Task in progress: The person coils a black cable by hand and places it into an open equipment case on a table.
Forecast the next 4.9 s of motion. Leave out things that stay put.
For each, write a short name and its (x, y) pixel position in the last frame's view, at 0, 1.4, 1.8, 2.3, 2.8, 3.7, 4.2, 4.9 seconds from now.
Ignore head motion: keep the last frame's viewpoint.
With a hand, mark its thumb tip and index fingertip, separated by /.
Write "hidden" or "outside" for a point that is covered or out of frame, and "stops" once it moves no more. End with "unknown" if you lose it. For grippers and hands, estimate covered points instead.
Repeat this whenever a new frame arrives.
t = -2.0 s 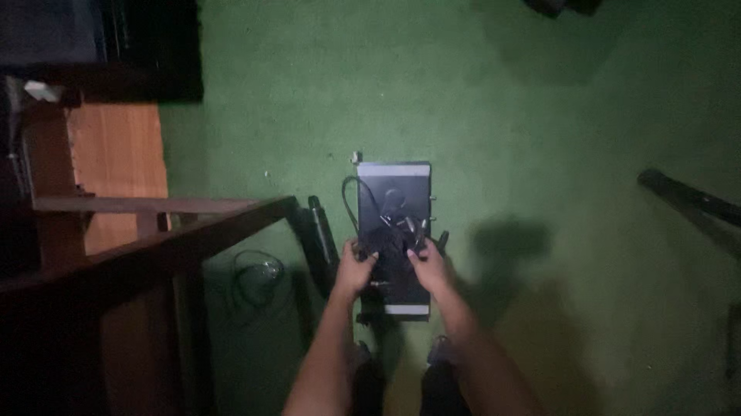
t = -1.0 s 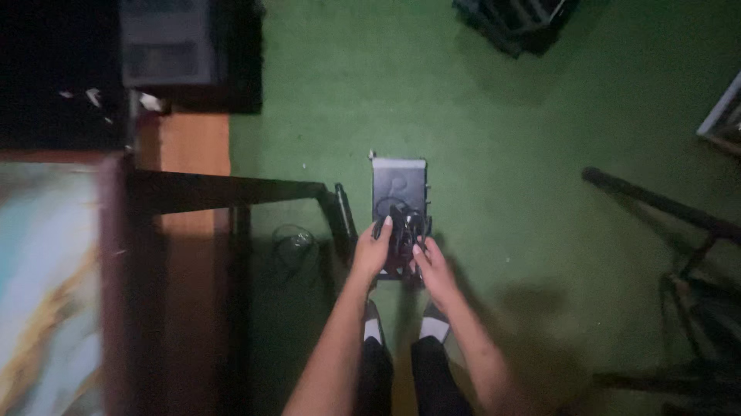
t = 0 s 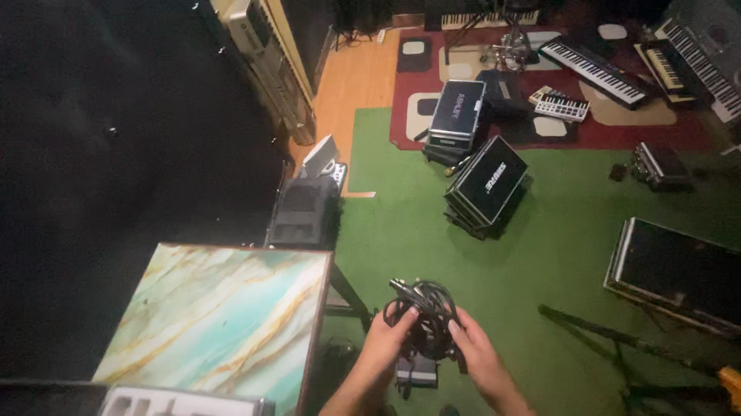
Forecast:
bundle of black cables: (426, 317) (349, 343) (313, 380) outside outside outside outside outside
left hand: (413, 311)/(418, 309) (333, 350)/(343, 344) (315, 401)/(314, 376) outside outside outside outside outside
right hand: (453, 326)/(442, 308) (347, 408)/(352, 327) outside/(321, 374) outside outside outside outside outside

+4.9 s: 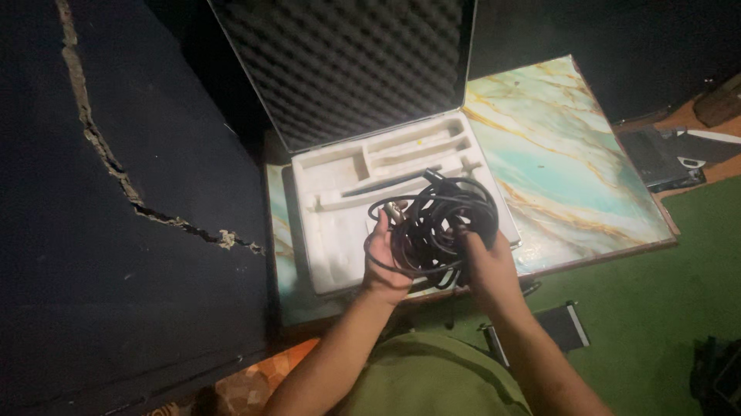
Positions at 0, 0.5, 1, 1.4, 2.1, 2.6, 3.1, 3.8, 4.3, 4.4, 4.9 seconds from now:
bundle of black cables: (442, 229) (435, 228) (431, 220) (427, 214) (427, 199) (464, 209) (478, 212) (469, 206) (480, 197) (483, 197) (504, 182)
left hand: (380, 209)/(408, 204) (423, 237)/(417, 216) (438, 251)/(416, 197) (431, 218)/(414, 188) (426, 207)/(411, 189) (459, 216)/(441, 196) (472, 229)/(483, 220) (464, 222)/(460, 208) (483, 209)/(480, 199) (487, 207)/(483, 194) (511, 195)/(509, 184)
right hand: (465, 230)/(459, 219) (450, 236)/(453, 224) (445, 228)/(448, 215) (437, 227)/(461, 172) (518, 234)/(502, 223) (530, 158)/(509, 158) (512, 147)/(494, 148) (527, 168)/(493, 166) (504, 218)/(522, 172) (504, 216)/(500, 187) (522, 203)/(512, 190)

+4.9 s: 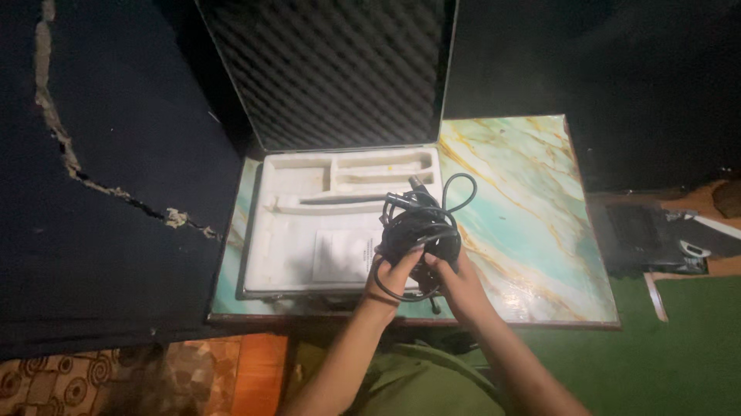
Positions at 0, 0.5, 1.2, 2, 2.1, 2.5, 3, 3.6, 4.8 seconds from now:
bundle of black cables: (419, 233) (418, 200) (486, 187) (563, 201) (559, 203) (546, 211) (542, 216) (561, 205) (639, 190)
left hand: (419, 248)/(423, 236) (419, 241)/(433, 228) (454, 244)/(447, 211) (500, 240)/(486, 223) (501, 242)/(487, 223) (493, 245)/(480, 226) (488, 261)/(466, 224) (489, 258)/(481, 236) (526, 206)/(537, 214)
right hand: (431, 257)/(430, 242) (439, 257)/(451, 236) (469, 267)/(487, 244) (518, 255)/(516, 239) (517, 255)/(515, 240) (508, 253)/(508, 244) (525, 254)/(537, 246) (520, 265)/(522, 254) (514, 251)/(508, 237)

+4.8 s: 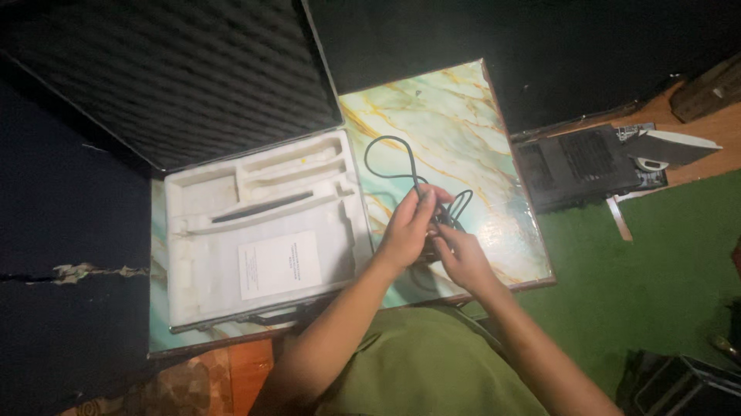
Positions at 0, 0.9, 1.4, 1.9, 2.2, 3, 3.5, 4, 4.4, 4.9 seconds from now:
black power cord: (413, 179) (455, 181) (438, 167) (487, 155) (467, 155) (442, 175) (426, 164) (425, 169) (414, 181) (428, 192)
left hand: (429, 196)/(444, 200) (446, 240)/(447, 249) (439, 190)/(471, 198) (464, 217)/(478, 189) (450, 206)/(456, 210) (431, 191)/(437, 160) (388, 187)/(406, 197) (424, 196)/(436, 192) (426, 199)/(420, 182) (409, 210)/(413, 198)
right hand: (435, 239)/(428, 225) (451, 212)/(448, 206) (440, 249)/(436, 234) (470, 209)/(474, 180) (467, 196)/(462, 168) (433, 232)/(437, 196) (446, 184)/(456, 151) (443, 187)/(446, 175) (432, 204)/(431, 192) (435, 233)/(418, 202)

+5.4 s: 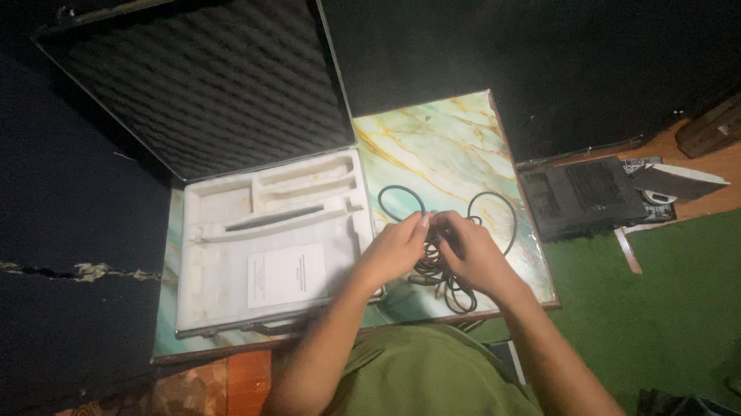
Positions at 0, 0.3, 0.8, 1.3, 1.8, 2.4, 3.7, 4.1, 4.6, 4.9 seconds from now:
black power cord: (434, 216) (432, 213) (443, 225) (421, 213) (426, 213) (421, 206) (437, 199) (438, 201) (429, 201) (425, 210)
left hand: (423, 221)/(429, 226) (426, 223)/(426, 231) (435, 252)/(406, 270) (398, 221)/(403, 249) (412, 224)/(424, 228) (397, 201)/(408, 215) (419, 210)/(420, 219) (426, 223)/(426, 233) (415, 220)/(407, 224) (413, 220)/(405, 221)
right hand: (439, 242)/(434, 222) (430, 241)/(437, 221) (443, 235)/(438, 209) (444, 224)/(436, 231) (447, 216)/(441, 224) (435, 235)/(436, 228) (452, 213)/(448, 206) (450, 211)/(445, 200) (439, 224)/(454, 185) (437, 262)/(424, 230)

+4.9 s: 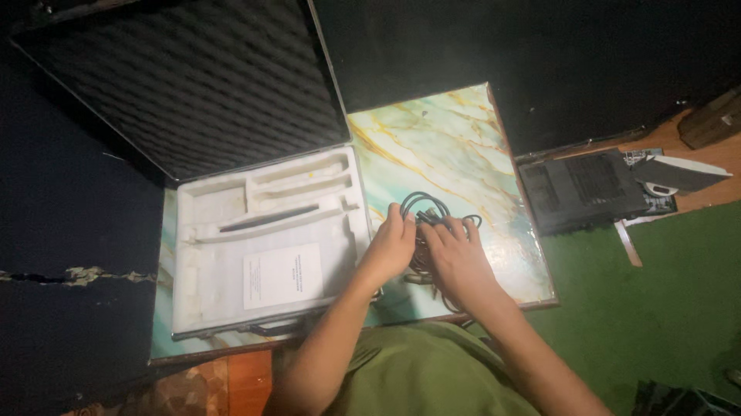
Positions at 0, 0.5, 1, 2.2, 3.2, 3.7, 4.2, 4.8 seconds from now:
black power cord: (425, 202) (429, 222) (437, 208) (457, 184) (443, 186) (440, 186) (451, 175) (451, 179)
left hand: (412, 212)/(404, 214) (430, 222)/(429, 218) (414, 191)/(421, 219) (430, 179)/(437, 198) (430, 167)/(431, 190) (426, 169)/(414, 160) (447, 249)/(446, 211) (448, 232)/(450, 213)
right hand: (437, 255)/(423, 223) (438, 238)/(437, 229) (447, 223)/(444, 221) (471, 200)/(472, 201) (445, 216)/(434, 198) (448, 211)/(430, 218) (466, 203)/(450, 202) (471, 197)/(453, 201)

